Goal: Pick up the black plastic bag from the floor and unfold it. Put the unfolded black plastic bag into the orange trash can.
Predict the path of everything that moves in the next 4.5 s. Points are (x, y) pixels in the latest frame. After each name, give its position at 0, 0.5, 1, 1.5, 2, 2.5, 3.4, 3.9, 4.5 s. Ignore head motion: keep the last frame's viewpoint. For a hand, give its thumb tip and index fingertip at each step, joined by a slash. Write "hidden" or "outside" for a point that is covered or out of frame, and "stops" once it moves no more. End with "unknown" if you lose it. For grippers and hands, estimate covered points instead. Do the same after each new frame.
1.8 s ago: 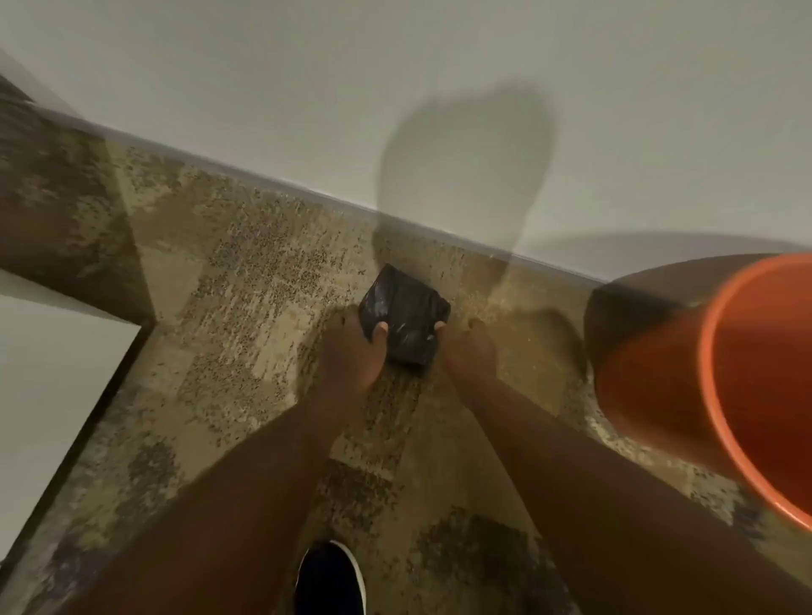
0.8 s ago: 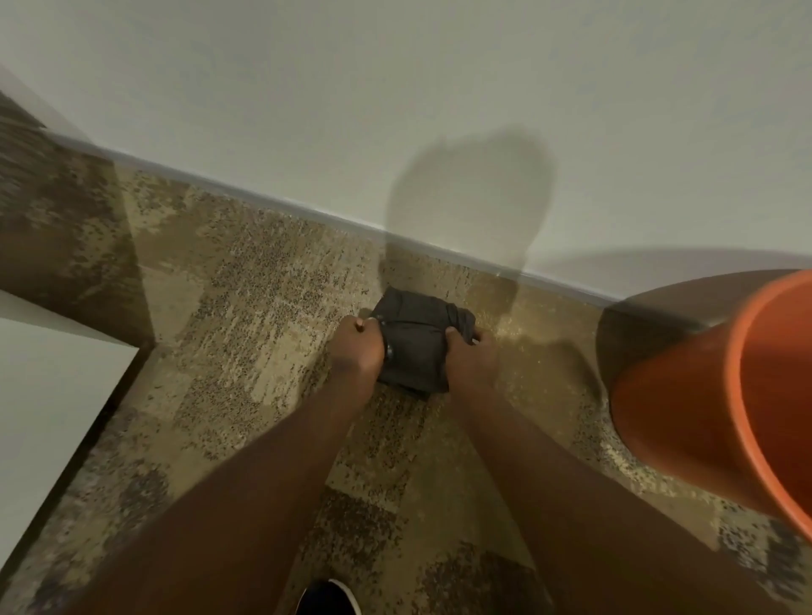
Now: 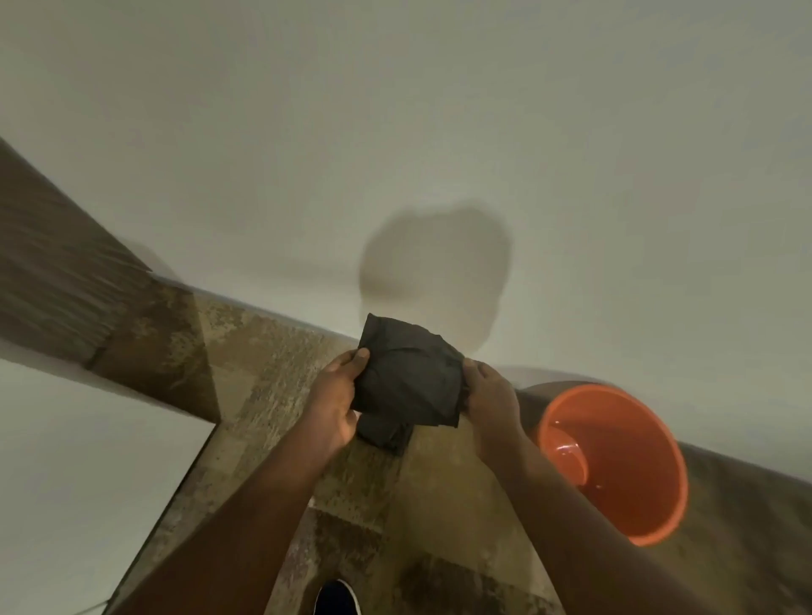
black plastic bag: (409, 373) (504, 293) hidden hidden hidden hidden hidden hidden outside
left hand: (368, 352)/(371, 353) (421, 222)/(459, 237) unknown
right hand: (469, 365)/(452, 370) (562, 253)/(551, 284) unknown

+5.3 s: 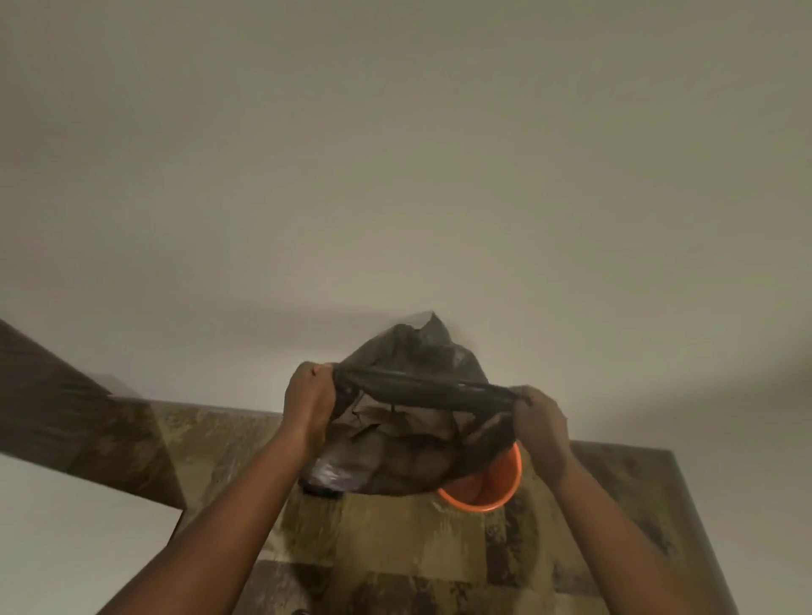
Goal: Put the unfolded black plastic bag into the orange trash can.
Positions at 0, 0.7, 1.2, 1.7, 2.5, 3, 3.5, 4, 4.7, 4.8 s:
black plastic bag: (412, 416) (490, 453) (488, 445) (485, 443) (480, 461) (471, 442) (465, 447) (468, 457) stops
left hand: (323, 365)/(335, 376) (450, 427)/(429, 414) (409, 378)/(434, 401) (424, 398)/(440, 414) (428, 429)/(430, 433) (419, 405)/(421, 420) (425, 432)/(424, 442) (429, 466)/(423, 475) (425, 472)/(437, 475) (424, 474)/(435, 478)
right hand: (514, 408)/(500, 402) (574, 396)/(563, 404) (578, 442)/(567, 432) (557, 445)/(547, 441) (538, 435)/(533, 442) (517, 406)/(517, 425) (512, 435)/(511, 441) (522, 472)/(521, 477) (520, 479)/(509, 483) (519, 476)/(506, 481)

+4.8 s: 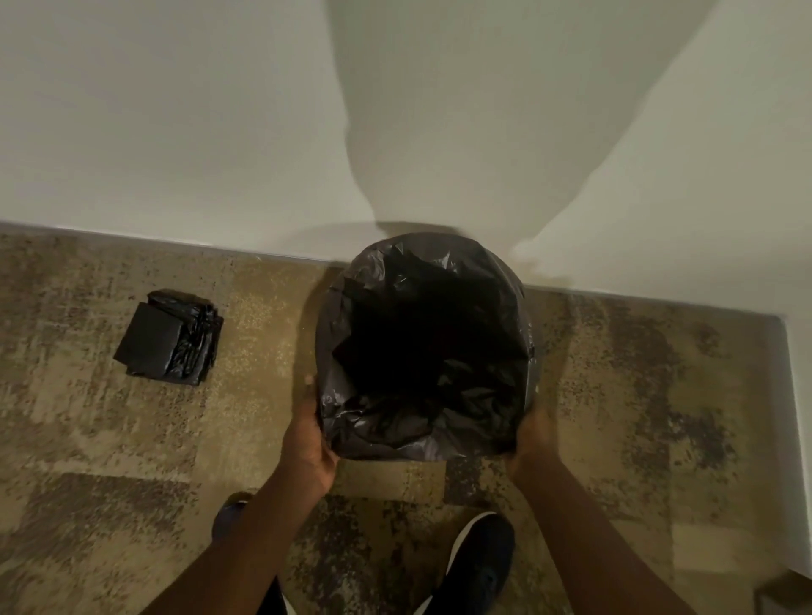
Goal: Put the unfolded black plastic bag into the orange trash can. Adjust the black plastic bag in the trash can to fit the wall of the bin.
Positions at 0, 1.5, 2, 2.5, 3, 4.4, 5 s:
black plastic bag: (426, 350) (433, 342) (430, 344) (425, 340) (427, 342) (430, 342) (457, 339)
orange trash can: (426, 353) (426, 353) (426, 353) (426, 353) (426, 353) (429, 345) (462, 340)
left hand: (316, 376)/(348, 378) (338, 341)/(334, 336) (337, 340)/(335, 332) (342, 338)/(325, 323) (350, 329)/(317, 301) (304, 340)/(324, 342) (348, 347)/(347, 325)
right hand: (531, 383)/(501, 391) (401, 405)/(416, 387) (382, 301)/(387, 304) (434, 346)/(437, 312) (527, 276)/(514, 287) (551, 388)/(526, 381) (555, 409)/(552, 397)

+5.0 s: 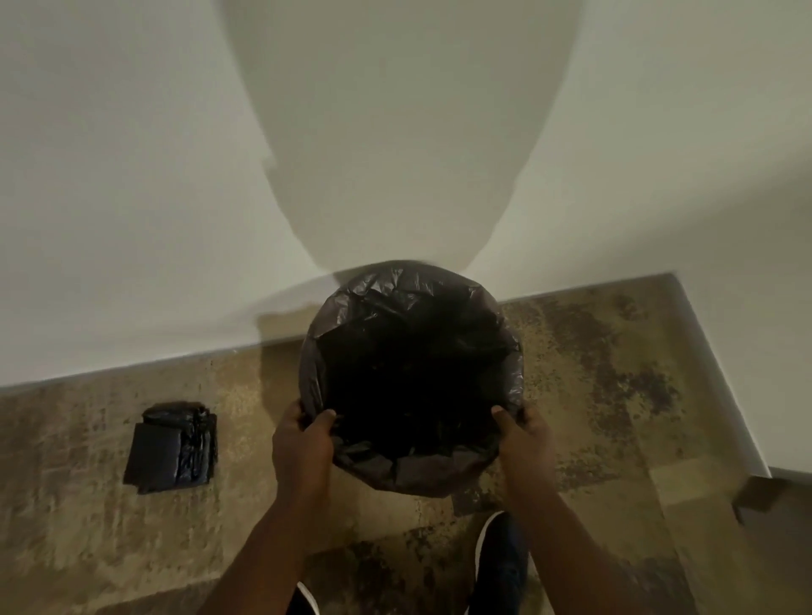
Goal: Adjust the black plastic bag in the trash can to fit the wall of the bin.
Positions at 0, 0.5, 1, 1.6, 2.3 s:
black plastic bag: (411, 377) (550, 348) (789, 345) (766, 340) (748, 339)
orange trash can: (411, 379) (539, 352) (762, 348) (750, 343) (735, 342)
left hand: (330, 409)/(324, 392) (446, 364)/(435, 340) (691, 344)/(667, 325) (698, 328)/(697, 319) (712, 325)/(684, 313)
right hand: (499, 408)/(495, 398) (650, 409)/(645, 394) outside outside (804, 384)/(804, 393)

